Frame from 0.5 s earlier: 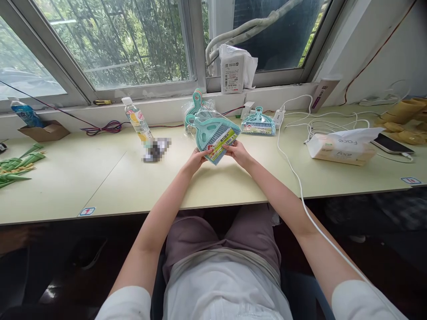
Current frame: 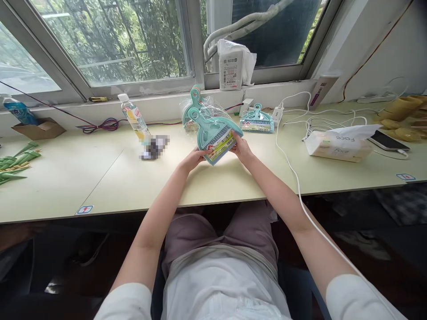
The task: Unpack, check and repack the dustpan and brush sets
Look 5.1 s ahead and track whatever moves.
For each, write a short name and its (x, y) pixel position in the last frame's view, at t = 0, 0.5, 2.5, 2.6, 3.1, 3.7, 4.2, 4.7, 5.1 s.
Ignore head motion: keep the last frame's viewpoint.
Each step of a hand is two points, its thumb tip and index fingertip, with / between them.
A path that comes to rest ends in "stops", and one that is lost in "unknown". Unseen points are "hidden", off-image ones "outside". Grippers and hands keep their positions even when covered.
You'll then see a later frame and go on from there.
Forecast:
teal dustpan and brush set in clear wrapper: (216, 136) (213, 136) (202, 142) (210, 132) (214, 132) (215, 132) (215, 131) (213, 133) (203, 141)
right hand: (231, 130)/(229, 137) (219, 145)/(221, 139) (217, 149)/(216, 142) (221, 142)/(223, 135) (223, 143)/(225, 136) (222, 143)/(225, 137) (222, 141)/(225, 136) (223, 139)/(223, 138) (229, 146)/(222, 136)

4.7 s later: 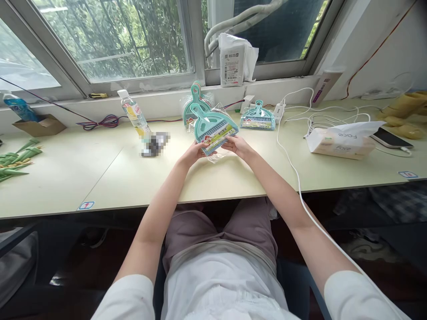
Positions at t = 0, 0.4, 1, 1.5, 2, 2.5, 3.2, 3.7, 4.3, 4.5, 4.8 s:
teal dustpan and brush set in clear wrapper: (213, 130) (203, 138) (210, 138) (211, 141) (213, 138) (215, 139) (216, 130) stops
left hand: (208, 146)/(210, 137) (195, 146)/(197, 140) (201, 149)/(204, 144) (198, 140)/(204, 140) (207, 153)/(209, 145) (208, 147)/(209, 143) (206, 137)/(207, 139) (202, 141)/(198, 137) (203, 143)/(201, 140) unknown
right hand: (224, 136)/(224, 135) (229, 143)/(223, 133) (229, 135)/(226, 137) (229, 135)/(226, 138) (231, 132)/(230, 135) (227, 137)/(228, 131) (228, 133)/(232, 127) (225, 134)/(230, 124) (222, 143)/(225, 129) (223, 142)/(225, 129) (224, 140)/(228, 127)

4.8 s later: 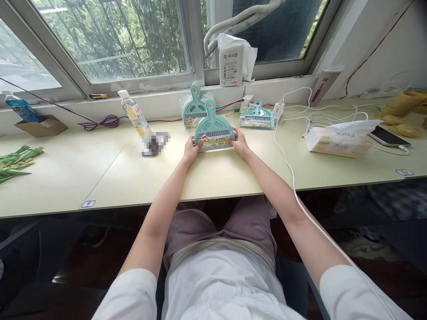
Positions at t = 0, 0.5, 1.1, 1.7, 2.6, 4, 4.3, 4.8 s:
teal dustpan and brush set in clear wrapper: (213, 130) (213, 132) (213, 132) (214, 129) (201, 121) (193, 108) stops
teal dustpan: (257, 117) (257, 117) (257, 117) (257, 117) (257, 117) (254, 116) (253, 120) (248, 131)
small teal brush with blue bristles: (257, 114) (257, 114) (257, 114) (257, 114) (257, 114) (254, 113) (253, 117) (249, 128)
clear plastic wrapper: (257, 118) (257, 118) (257, 118) (257, 118) (257, 118) (254, 117) (253, 121) (248, 132)
colorful paper label strip: (256, 123) (256, 123) (256, 123) (256, 123) (256, 123) (253, 121) (251, 125) (246, 135)
right hand: (224, 139)/(227, 127) (223, 140)/(226, 128) (224, 140)/(227, 129) (229, 138)/(230, 133) (219, 135)/(218, 128) (262, 131)/(262, 123) (262, 134)/(262, 131) (265, 135)/(265, 128)

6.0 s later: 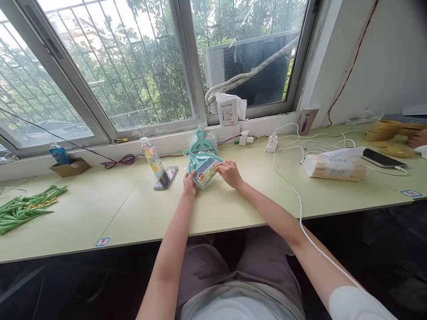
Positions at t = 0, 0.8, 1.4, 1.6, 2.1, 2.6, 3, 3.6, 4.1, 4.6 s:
teal dustpan: (204, 167) (208, 165) (210, 169) (214, 172) (211, 175) (225, 161) (214, 167) (226, 186) (224, 189) (220, 181)
small teal brush with blue bristles: (202, 164) (205, 164) (207, 167) (211, 171) (207, 175) (221, 158) (210, 166) (223, 182) (219, 185) (228, 182)
clear plastic wrapper: (204, 168) (208, 167) (208, 169) (208, 171) (187, 175) (161, 189) stops
colorful paper label strip: (207, 173) (214, 171) (217, 171) (221, 172) (219, 176) (230, 162) (221, 170) (258, 163) (254, 167) (254, 167)
left hand: (195, 170)/(194, 170) (199, 169)/(200, 168) (190, 166)/(191, 167) (199, 170)/(187, 163) (187, 172)/(190, 175) (184, 170)/(177, 165) (204, 171)/(205, 172) (209, 175)/(212, 178) (210, 178)/(211, 180) (207, 177)/(208, 178)
right hand: (218, 170)/(216, 171) (220, 166)/(222, 166) (220, 166)/(225, 162) (222, 166)/(226, 162) (220, 169)/(221, 164) (234, 159)/(240, 157) (227, 165)/(228, 166) (247, 159)/(245, 165) (219, 176)/(222, 178) unknown

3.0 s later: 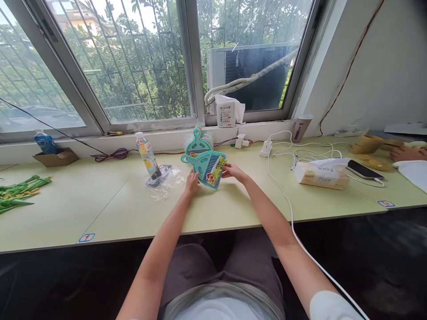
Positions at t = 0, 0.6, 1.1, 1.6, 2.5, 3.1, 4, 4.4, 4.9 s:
teal dustpan: (208, 167) (219, 186) (217, 190) (213, 181) (206, 183) (206, 183) (214, 186) (215, 184) (224, 184)
small teal brush with blue bristles: (205, 165) (216, 183) (212, 185) (221, 183) (237, 178) (237, 178) (240, 169) (223, 181) (222, 181)
colorful paper label strip: (216, 171) (252, 166) (247, 169) stops
left hand: (198, 170)/(200, 172) (203, 174)/(206, 178) (204, 178)/(204, 180) (201, 176)/(201, 178) (183, 170)/(188, 175) (186, 169)/(190, 175) (201, 176)/(197, 180) (203, 177)/(204, 182) (205, 179)/(209, 175)
right hand: (222, 166)/(222, 167) (242, 162)/(239, 167) (213, 176)/(215, 178) unknown

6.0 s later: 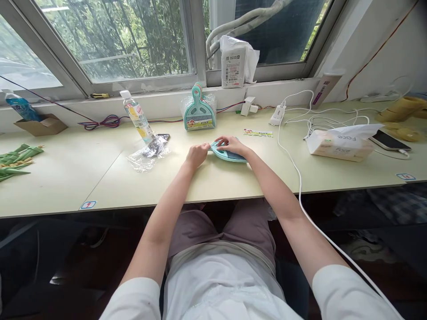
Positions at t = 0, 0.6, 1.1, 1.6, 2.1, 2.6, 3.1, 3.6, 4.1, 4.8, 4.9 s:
right hand: (217, 150)/(215, 142) (217, 150)/(215, 140) (218, 150)/(215, 138) (217, 149)/(213, 146) (217, 148)/(214, 145) (217, 147)/(214, 144) (218, 147)/(214, 144) (217, 148)/(214, 146) (217, 149)/(213, 147) (226, 137)/(225, 132) (224, 138)/(222, 135)

